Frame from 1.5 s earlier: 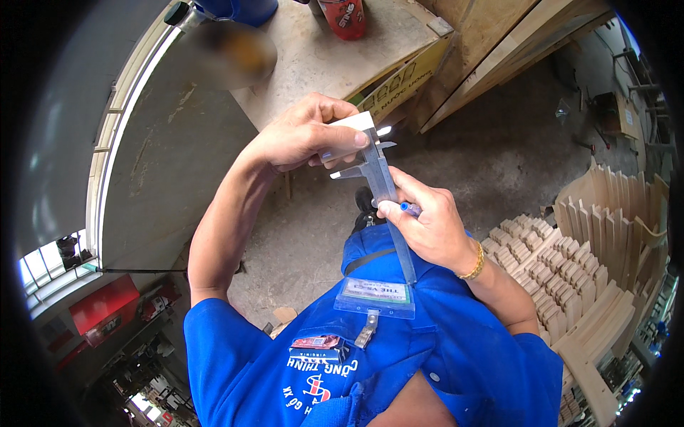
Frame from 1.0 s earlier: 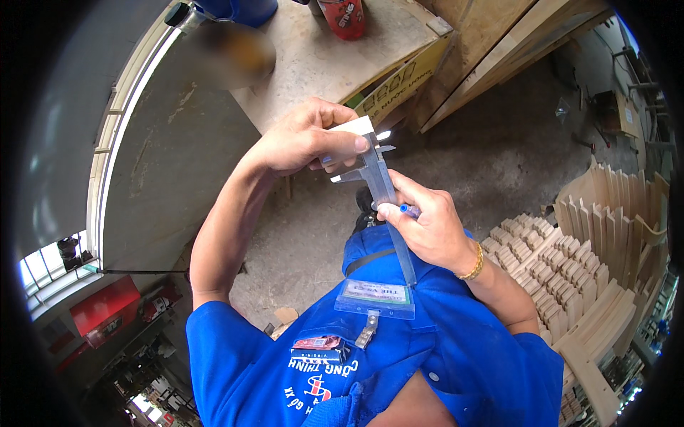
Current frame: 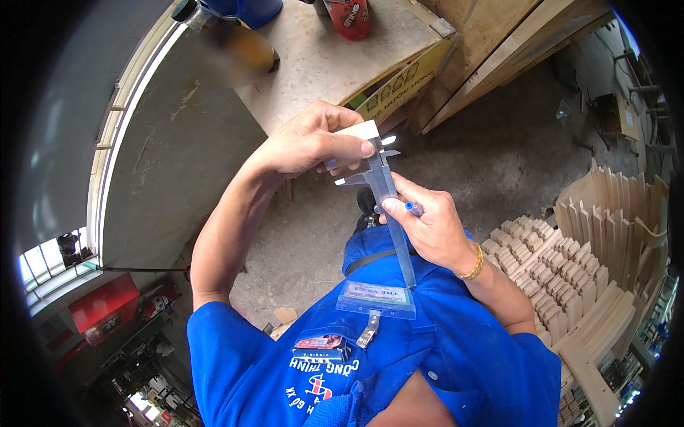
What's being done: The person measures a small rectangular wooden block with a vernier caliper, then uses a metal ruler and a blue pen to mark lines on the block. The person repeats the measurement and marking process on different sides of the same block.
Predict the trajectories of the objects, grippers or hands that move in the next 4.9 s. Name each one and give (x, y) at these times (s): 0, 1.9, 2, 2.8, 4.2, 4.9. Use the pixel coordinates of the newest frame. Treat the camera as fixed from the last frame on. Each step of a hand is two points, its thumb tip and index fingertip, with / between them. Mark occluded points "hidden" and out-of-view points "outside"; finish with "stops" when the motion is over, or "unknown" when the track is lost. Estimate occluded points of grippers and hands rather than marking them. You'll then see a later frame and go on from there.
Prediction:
small pale wooden block: (359, 132) (357, 142) (358, 142) (385, 111) (388, 120) (385, 123)
blue ballpoint pen: (411, 208) (515, 174) (509, 176) (402, 220) (413, 217) (409, 219)
left hand: (371, 150)/(365, 156) (369, 166)/(362, 168) (369, 167)/(362, 167) (367, 122)/(383, 110) (369, 138)/(363, 109) (366, 143)/(360, 113)
right hand: (384, 202)/(378, 171) (502, 152)/(479, 158) (465, 167)/(456, 170) (368, 214)/(386, 160) (376, 211)/(390, 156) (369, 211)/(387, 156)

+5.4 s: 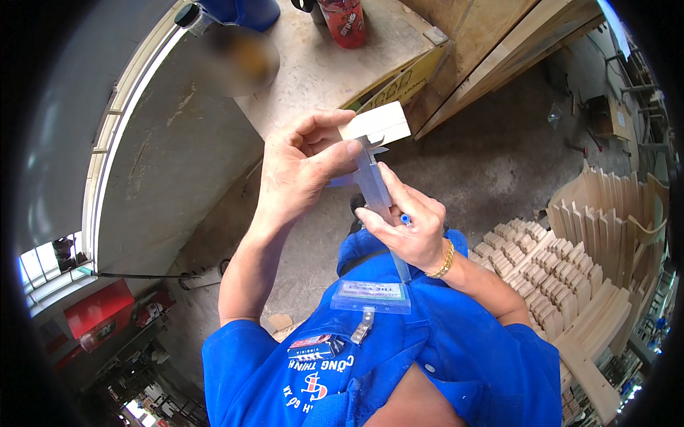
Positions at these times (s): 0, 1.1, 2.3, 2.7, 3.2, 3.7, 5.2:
blue ballpoint pen: (406, 220) (401, 218) (403, 216) (434, 204) (420, 214) (510, 152) (508, 124)
left hand: (358, 145)/(351, 116) (348, 146)/(341, 116) (352, 150)/(343, 119) (356, 149)/(349, 120) (359, 153)/(354, 124) (359, 151)/(355, 122) (356, 158)/(352, 130)
right hand: (363, 211)/(378, 159) (358, 211)/(369, 160) (359, 211)/(373, 161) (385, 205)/(397, 156) (385, 202)/(382, 168) (515, 117)/(491, 83) (563, 73)/(502, 80)

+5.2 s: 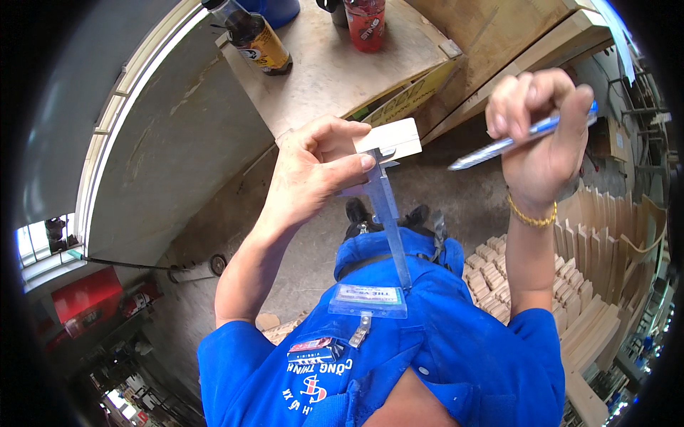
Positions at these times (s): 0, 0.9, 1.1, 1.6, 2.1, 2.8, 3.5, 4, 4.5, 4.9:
small pale wooden block: (388, 141) (318, 110) hidden hidden hidden hidden (341, 132) stops
metal vernier caliper: (388, 217) (458, 163) (438, 174) (484, 214) (481, 322) (447, 278) (387, 185) (343, 143) (326, 142) (327, 139)
blue ballpoint pen: (522, 139) (476, 186) (451, 199) (463, 240) (497, 339) (480, 280) (456, 217) (413, 177) (393, 174) (395, 171)
left hand: (370, 160)/(367, 132) (296, 103)/(309, 93) (295, 81)/(306, 79) (412, 214)/(416, 197) (440, 284)/(452, 276) (425, 278)/(436, 270) (315, 149)/(307, 140) (333, 151)/(320, 122) (322, 144)/(308, 125) (316, 141)/(310, 124)
right hand: (574, 97)/(519, 98) (444, 176)/(447, 170) (434, 174)/(436, 172) (450, 221)/(450, 216) (503, 323)/(514, 331) (480, 275)/(482, 273) (429, 215)/(428, 214) (388, 172)/(386, 175) (364, 172)/(362, 172) (367, 169)/(364, 171)

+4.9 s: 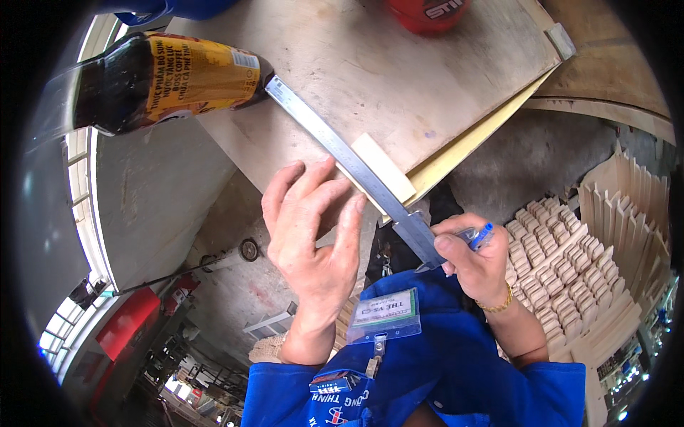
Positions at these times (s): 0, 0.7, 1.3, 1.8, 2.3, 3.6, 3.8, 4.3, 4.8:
metal vernier caliper: (369, 181) (379, 162) (376, 160) (376, 161) (377, 162) (377, 157) (380, 156) (381, 153) (382, 150)
blue ballpoint pen: (474, 242) (467, 247) (464, 247) (463, 247) (464, 247) (525, 255) (572, 242) (485, 140) (488, 158)
left hand: (356, 200)/(343, 182) (369, 179)/(362, 160) (367, 182)/(360, 159) (367, 183)/(360, 162) (367, 184)/(363, 165) (373, 173)/(366, 151) (371, 172)/(366, 152) (377, 172)/(371, 154) (379, 172)/(373, 153)
right hand: (435, 238)/(430, 234) (427, 232)/(422, 225) (421, 234)/(418, 221) (421, 235)/(418, 222) (420, 234)/(417, 224) (549, 242)/(520, 207) (613, 260)/(581, 209) (459, 129)/(464, 125) (463, 141)/(465, 141)

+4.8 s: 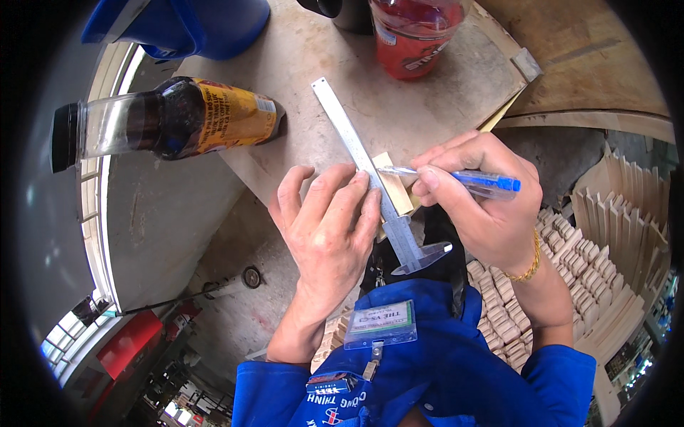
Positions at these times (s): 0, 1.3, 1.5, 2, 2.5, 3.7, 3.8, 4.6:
metal vernier caliper: (371, 177) (372, 182) (372, 180) (373, 180) (378, 186) (367, 196) (366, 196) (361, 186)
blue ballpoint pen: (453, 177) (445, 171) (431, 144) (510, 150) (458, 242) (440, 259) (439, 259) (437, 249)
left hand: (369, 196)/(363, 181) (368, 195)/(361, 180) (367, 194)/(361, 179) (367, 193)/(361, 179) (366, 200)/(354, 176) (367, 215)/(352, 180) (367, 214)/(352, 181) (359, 210)/(352, 185)
right hand: (432, 165)/(434, 165) (418, 175)/(428, 175) (402, 148)/(412, 150) (520, 131)/(504, 127) (426, 255)/(425, 244) (414, 260)/(413, 246) (413, 258)/(412, 244) (409, 251)/(410, 236)

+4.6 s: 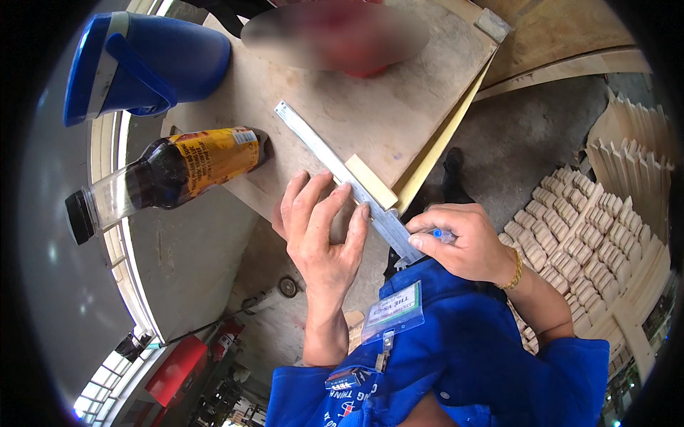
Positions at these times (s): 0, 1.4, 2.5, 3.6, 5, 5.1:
blue ballpoint pen: (441, 235) (440, 241) (441, 243) (474, 175) (437, 198) (422, 177)
right hand: (414, 241)/(412, 227) (414, 242)/(409, 225) (414, 241)/(408, 227) (459, 173)/(441, 169) (399, 205)/(405, 200) (386, 188)/(393, 184)

